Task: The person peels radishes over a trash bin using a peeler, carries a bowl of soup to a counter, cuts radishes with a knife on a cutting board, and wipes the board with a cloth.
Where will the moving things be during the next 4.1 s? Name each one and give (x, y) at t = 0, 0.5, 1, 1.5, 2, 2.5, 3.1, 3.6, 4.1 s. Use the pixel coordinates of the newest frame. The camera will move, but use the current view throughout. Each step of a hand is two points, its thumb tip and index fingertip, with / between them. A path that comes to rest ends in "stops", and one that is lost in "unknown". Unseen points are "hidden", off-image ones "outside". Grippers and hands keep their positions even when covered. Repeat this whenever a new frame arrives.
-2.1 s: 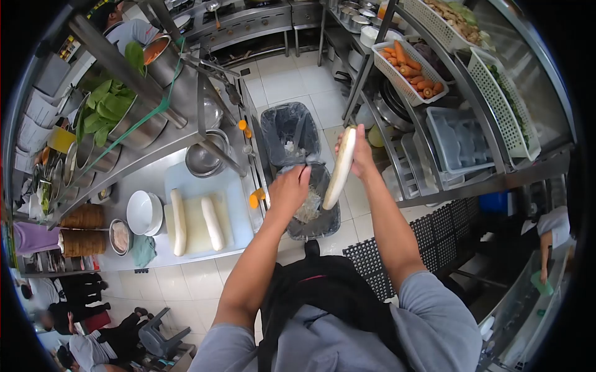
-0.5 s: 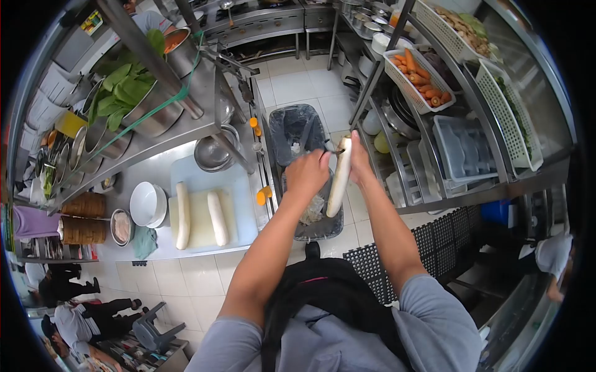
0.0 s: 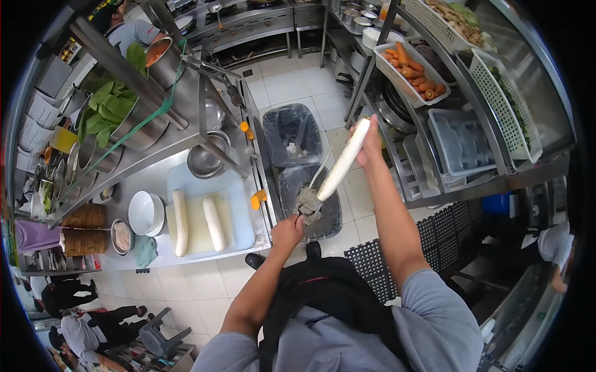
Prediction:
long white radish with a slit: (344, 159) (330, 170) (322, 187) (335, 178) (337, 170) (328, 182) (338, 175) (344, 168) (344, 161)
black Y-shaped peeler: (303, 213) (316, 190) (315, 157) (306, 180) (317, 203) (320, 144) (309, 169) (315, 209) (318, 194)
left hand: (304, 215)/(298, 219) (321, 197)/(308, 191) (312, 169)/(306, 171) (306, 186)/(302, 187) (313, 208)/(308, 210) (316, 150)/(311, 154) (309, 173)/(306, 176) (312, 212)/(307, 215) (312, 202)/(305, 204)
right hand: (374, 116)/(355, 125) (349, 133)/(325, 148) (336, 149)/(316, 159) (348, 142)/(332, 155) (356, 138)/(335, 147) (343, 144)/(324, 156) (351, 138)/(335, 148) (362, 135)/(346, 140) (368, 130)/(358, 133)

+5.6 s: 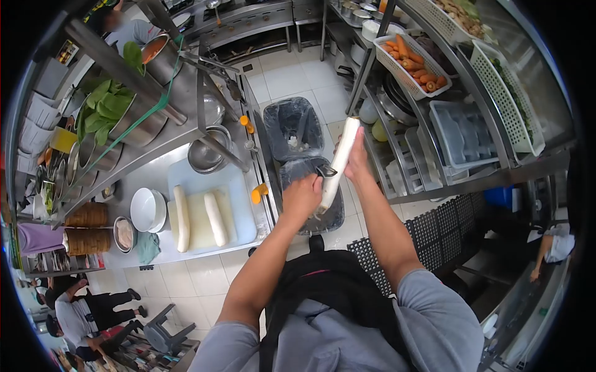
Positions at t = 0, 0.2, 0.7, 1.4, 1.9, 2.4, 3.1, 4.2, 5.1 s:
long white radish with a slit: (340, 162) (355, 149) (357, 150) (368, 142) (353, 177) (311, 170) (299, 210) (322, 228) (237, 213)
black Y-shaped peeler: (324, 174) (307, 203) (314, 185) (305, 193) (278, 221) (257, 204) (195, 196) (193, 189) (193, 189)
chef's knife with orange handle: (260, 193) (260, 193) (260, 193) (260, 193) (260, 193) (260, 193) (260, 193) (270, 194) (214, 262)
left hand: (318, 182)/(313, 185) (307, 208)/(303, 209) (314, 192)/(308, 194) (303, 201)/(299, 200) (277, 224)/(273, 219) (260, 215)/(259, 208) (196, 218)/(190, 206) (267, 183)/(272, 184) (209, 286)/(204, 270)
right hand: (363, 127)/(343, 134) (386, 122)/(365, 123) (388, 121)/(366, 122) (404, 119)/(380, 116) (385, 143)/(361, 147) (362, 152)/(335, 143) (320, 187)/(313, 194) (315, 208)/(315, 205) (246, 219)/(238, 207)

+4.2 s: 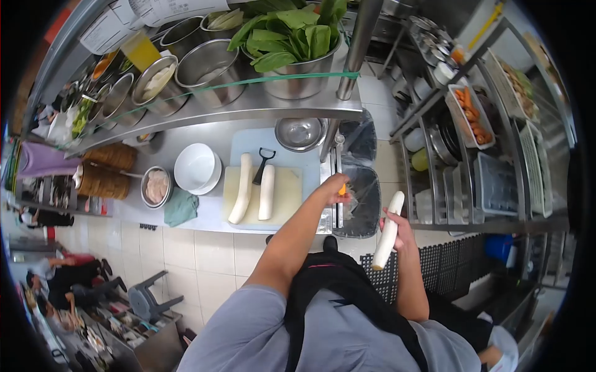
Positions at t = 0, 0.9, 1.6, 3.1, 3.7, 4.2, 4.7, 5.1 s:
long white radish with a slit: (388, 231) (309, 198) (303, 197) (302, 196) (303, 196) (308, 197) stops
chef's knife with orange handle: (342, 190) (282, 242) (282, 233) (276, 230) (267, 220) (270, 202) (268, 197) (267, 207)
left hand: (348, 178)/(348, 181) (276, 266)/(275, 249) (271, 255)/(278, 235) (267, 246)/(271, 229) (252, 231)/(258, 220) (255, 207)/(265, 199) (262, 196)/(266, 194) (264, 207)/(268, 204)
right hand: (389, 213)/(385, 210) (318, 206)/(309, 193) (327, 199)/(317, 188) (324, 198)/(317, 184) (325, 198)/(317, 182) (327, 193)/(318, 184) stops

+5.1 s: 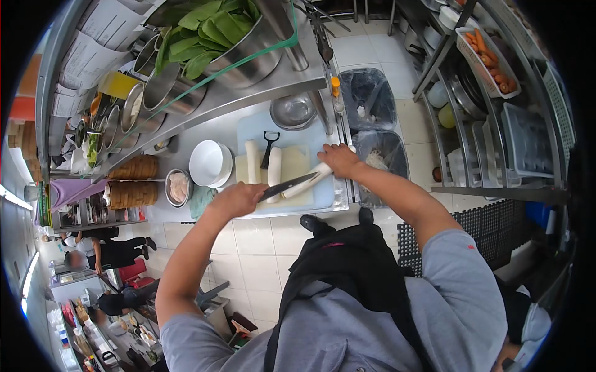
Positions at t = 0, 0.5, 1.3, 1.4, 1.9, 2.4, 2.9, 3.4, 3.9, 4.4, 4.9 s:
long white radish with a slit: (317, 174) (318, 174) (316, 174) (317, 173) (317, 173) (317, 171) (314, 173) (326, 180) (343, 186) (390, 187) (422, 194)
chef's knife with orange handle: (265, 193) (265, 194) (263, 199) (263, 199) (265, 203) (264, 203) (271, 212) (229, 172) (245, 164) stops
left hand: (261, 195)/(268, 190) (255, 197)/(261, 192) (255, 202)/(259, 196) (255, 203)/(258, 196) (257, 205)/(263, 200) (254, 205)/(261, 204) (262, 214)/(270, 214) (231, 196)/(226, 183) (325, 193)/(327, 180) (376, 190)/(384, 183) (422, 189)/(424, 184)
right hand: (336, 166)/(325, 159) (336, 167)/(325, 158) (336, 167)/(326, 159) (336, 168)/(326, 159) (335, 166)/(326, 158) (332, 165)/(325, 158) (333, 166)/(323, 157) (349, 186)/(342, 173) (369, 188)/(360, 175) (404, 193)/(396, 179) (435, 201)/(428, 188)

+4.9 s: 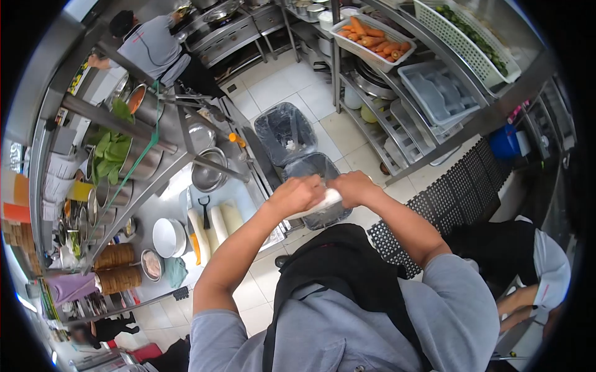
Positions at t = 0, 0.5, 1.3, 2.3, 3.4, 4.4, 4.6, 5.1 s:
long white radish with a slit: (326, 199) (330, 199) (262, 208) (268, 227) (264, 218) (237, 222) (194, 238) (190, 238)
chef's knife with orange handle: (192, 227) (192, 227) (189, 230) (227, 255) (221, 251) (205, 270) (198, 282) (200, 287)
left hand: (319, 196)/(319, 191) (284, 197)/(283, 190) (195, 247)/(188, 242) (230, 275)/(227, 272) (226, 264)/(223, 265) (213, 278)/(214, 279) (208, 289)/(211, 291) (208, 297)/(208, 298)
right hand: (346, 199)/(335, 191) (355, 210)/(349, 200) (256, 235)/(255, 224) (274, 234)/(263, 224) (252, 223)/(255, 217) (227, 232)/(228, 218) (182, 240)/(188, 221) (182, 234)/(180, 221)

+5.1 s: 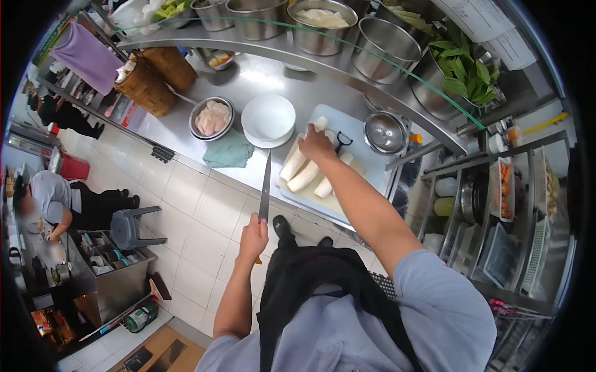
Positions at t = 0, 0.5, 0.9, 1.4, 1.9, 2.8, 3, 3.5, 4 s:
short white radish: (332, 178) (332, 178) (332, 178) (348, 187) (349, 197) (368, 181) (360, 195) (360, 196) (363, 172)
chef's knife with orange handle: (264, 203) (272, 194) (270, 200) (290, 208) (320, 205) (314, 194) (321, 195) (328, 200) (313, 195)
left hand: (264, 221)/(260, 221) (269, 210)/(265, 210) (268, 217)/(263, 218) (285, 224)/(280, 222) (310, 229)/(306, 222) (309, 209)/(304, 206) (312, 212)/(307, 208) (316, 219)/(313, 215) (308, 210)/(303, 206)
right hand: (306, 142)/(315, 128) (342, 198)/(344, 188) (383, 208)/(385, 192) (346, 197)/(341, 185) (343, 203)/(339, 186) (375, 182)/(384, 172) (370, 201)/(374, 195) (368, 204)/(370, 197) (369, 182)/(372, 179)

